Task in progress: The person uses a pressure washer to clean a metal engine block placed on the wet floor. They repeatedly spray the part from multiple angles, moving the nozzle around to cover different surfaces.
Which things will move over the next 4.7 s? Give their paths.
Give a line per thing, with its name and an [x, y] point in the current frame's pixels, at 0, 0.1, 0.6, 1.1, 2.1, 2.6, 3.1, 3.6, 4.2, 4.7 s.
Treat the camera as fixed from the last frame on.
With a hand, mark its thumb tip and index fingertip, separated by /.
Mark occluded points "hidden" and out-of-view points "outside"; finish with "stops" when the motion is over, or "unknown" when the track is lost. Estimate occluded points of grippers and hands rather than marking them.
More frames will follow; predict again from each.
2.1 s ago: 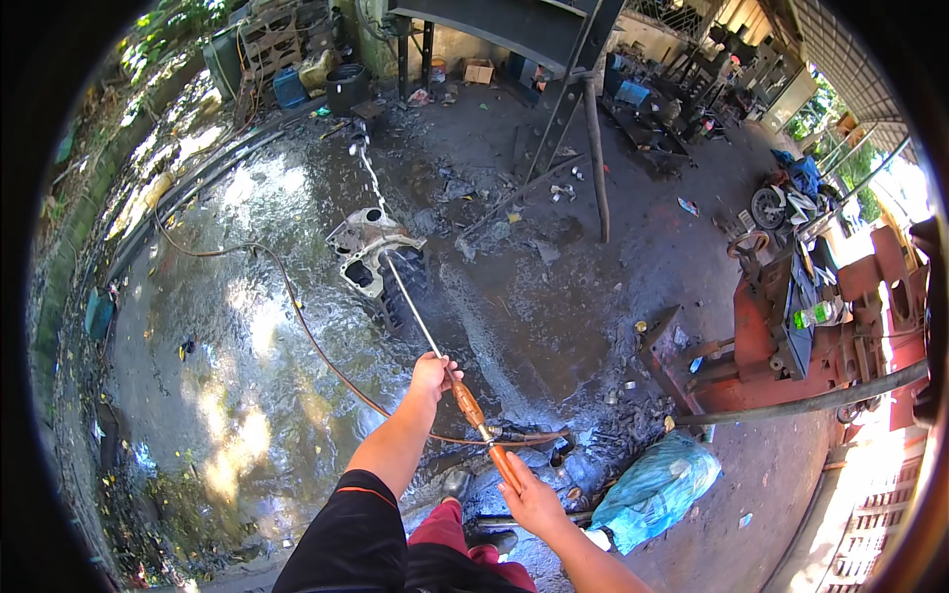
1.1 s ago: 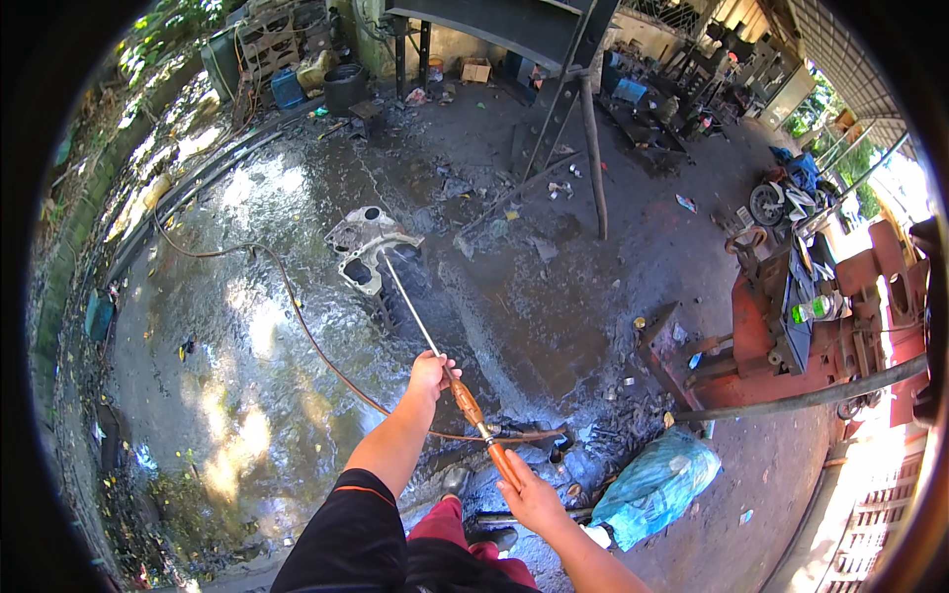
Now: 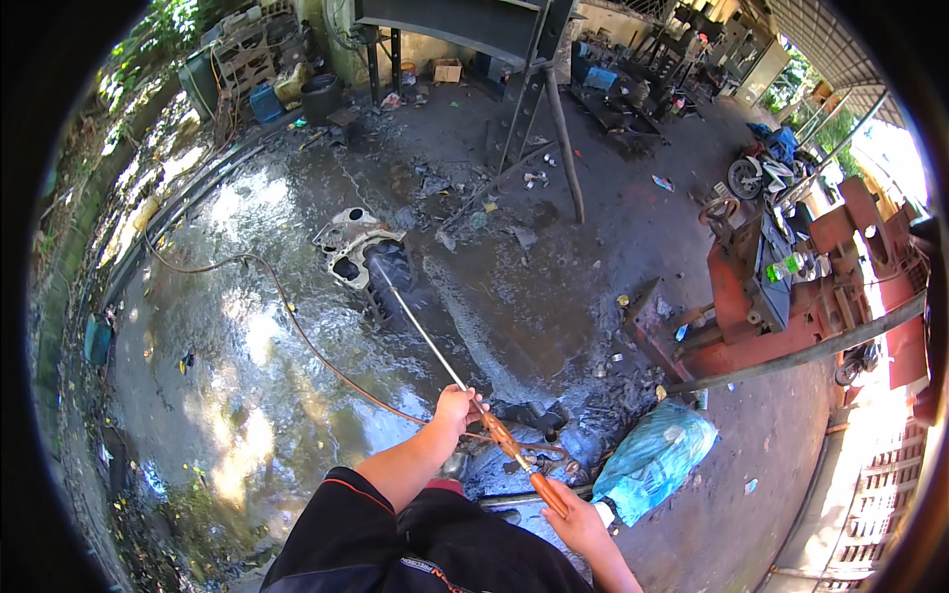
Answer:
pressure washer wand with orange grips: [494, 428] [491, 422] [486, 420] [486, 423] [487, 424] [490, 426] [490, 425] [497, 427] [533, 467] [578, 504]
left hand: [472, 388]/[472, 387] [468, 384]/[468, 384] [457, 379]/[457, 379] [463, 383]/[463, 383] [464, 386]/[465, 387] [465, 388]/[466, 389] [467, 385]/[468, 387] [474, 387]/[475, 387] [504, 428]/[502, 429] [550, 468]/[540, 464]
right hand: [543, 509]/[553, 478] [540, 505]/[550, 474] [530, 499]/[538, 465] [532, 504]/[544, 472] [538, 505]/[549, 475] [539, 507]/[549, 476] [539, 506]/[549, 476] [539, 509]/[551, 479] [580, 539]/[588, 511] [627, 562]/[632, 538]

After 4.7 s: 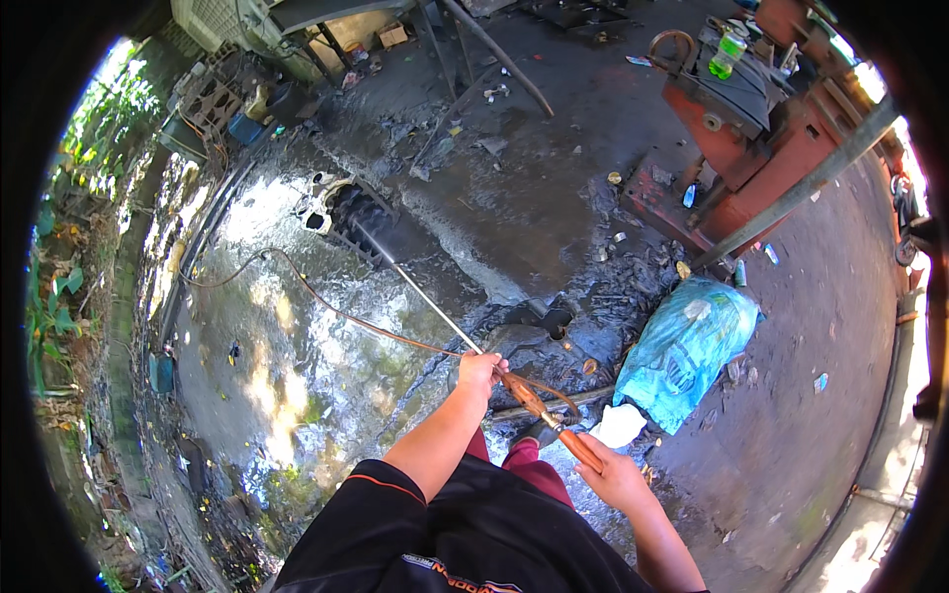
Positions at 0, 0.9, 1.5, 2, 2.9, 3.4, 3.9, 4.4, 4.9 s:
pressure washer wand with orange grips: [519, 390] [526, 376] [495, 312] [484, 317] [508, 374] [514, 381] [526, 385] stops
left hand: [498, 355]/[488, 351] [500, 343]/[501, 344] [483, 291]/[484, 293] [471, 301]/[473, 302] [490, 347]/[494, 349] [489, 348]/[487, 346] [497, 342]/[494, 339] stops
right hand: [578, 469]/[586, 434] [588, 448]/[598, 417] [544, 372]/[558, 343] [533, 370]/[543, 341] [567, 443]/[577, 411] [581, 462]/[590, 429] [583, 477]/[595, 443] [589, 477]/[600, 445] [593, 472]/[603, 440]

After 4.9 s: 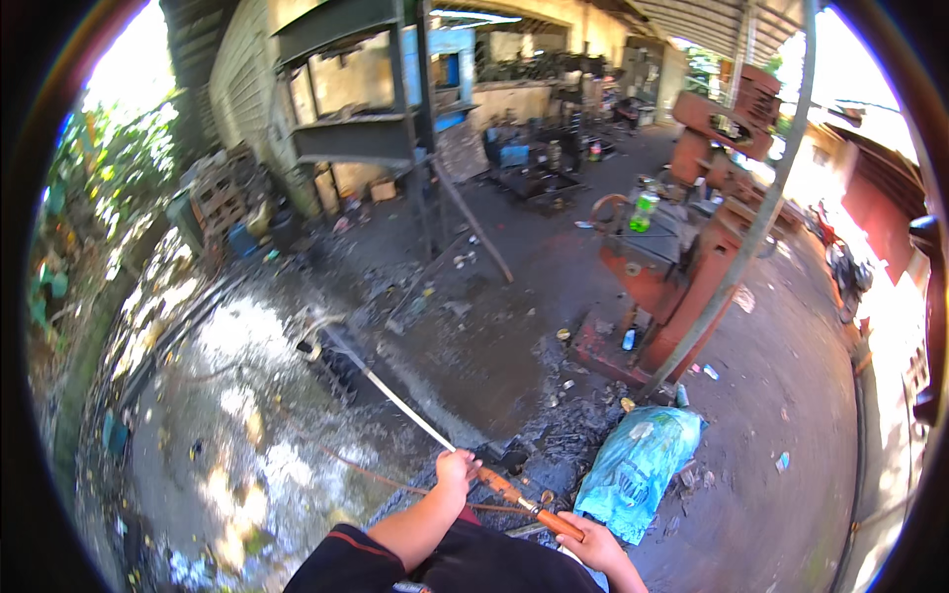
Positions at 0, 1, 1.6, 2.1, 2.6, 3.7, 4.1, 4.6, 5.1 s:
pressure washer wand with orange grips: [497, 483] [491, 484] [487, 486] [484, 486] [487, 479] [496, 483] [497, 485] [498, 485] [487, 461]
left hand: [467, 454]/[465, 452] [458, 458]/[454, 456] [455, 460]/[451, 459] [452, 459]/[449, 458] [457, 452]/[455, 450] [466, 452]/[465, 450] [464, 454]/[463, 453] [467, 455]/[464, 453] [461, 431]/[460, 431]

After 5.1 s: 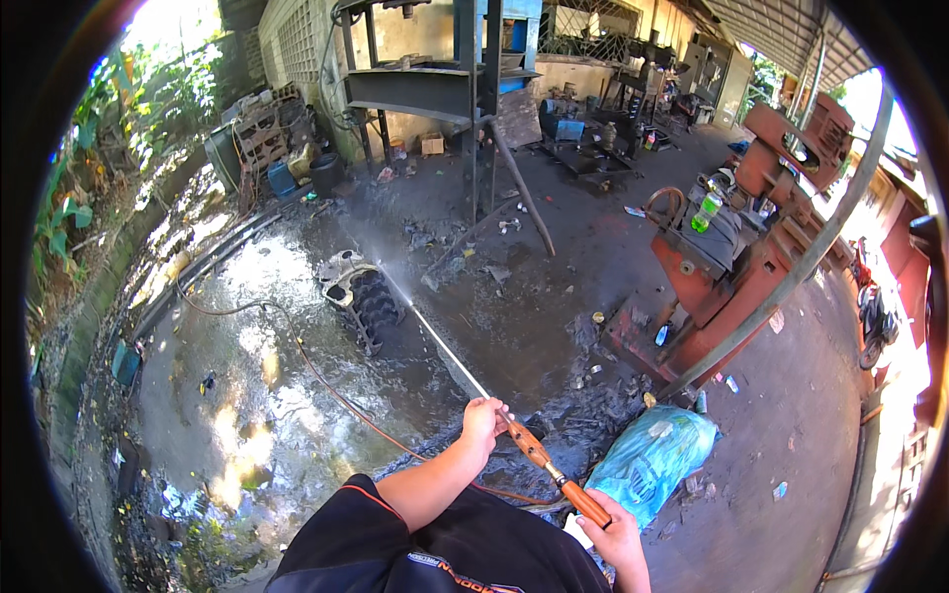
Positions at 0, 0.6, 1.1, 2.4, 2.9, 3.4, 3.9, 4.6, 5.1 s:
pressure washer wand with orange grips: [523, 439] [458, 383] [438, 369] [448, 373] [465, 381] [470, 383] [487, 393] [459, 391] [456, 392]
left hand: [498, 403]/[497, 402] [440, 355]/[439, 354] [427, 343]/[426, 343] unknown
right hand: [578, 521]/[592, 494] [509, 461]/[521, 431] [481, 448]/[494, 420] [509, 463]/[522, 432] [518, 466]/[531, 436] [523, 470]/[536, 438] unknown

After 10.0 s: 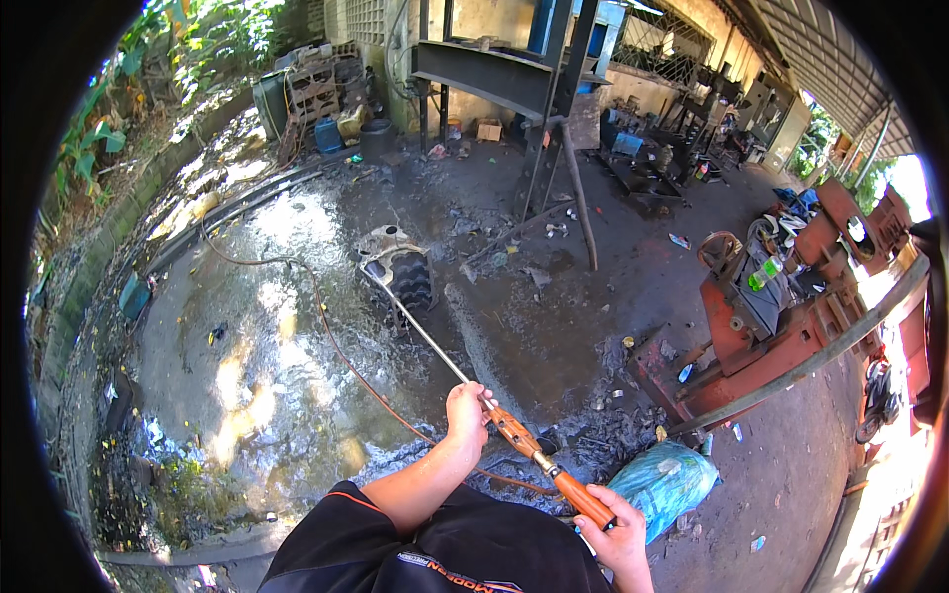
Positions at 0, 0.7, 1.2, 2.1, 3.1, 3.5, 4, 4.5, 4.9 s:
pressure washer wand with orange grips: [512, 430] [511, 440] [511, 448] [514, 462] [526, 461] [534, 469] [537, 464] [546, 464] [557, 466]
left hand: [478, 387]/[478, 388] [482, 400]/[482, 399] [482, 409]/[484, 408] [487, 427]/[489, 427] [497, 423]/[498, 424] [504, 431]/[506, 432] [503, 422]/[504, 422] [514, 416]/[514, 418] [528, 417]/[527, 417]
right hand: [577, 521]/[592, 491] [575, 527]/[589, 497] [571, 533]/[586, 505] [568, 540]/[582, 512] [582, 546]/[598, 518] [588, 552]/[604, 525] [596, 553]/[611, 527] [599, 558]/[616, 532] [603, 562]/[622, 538]

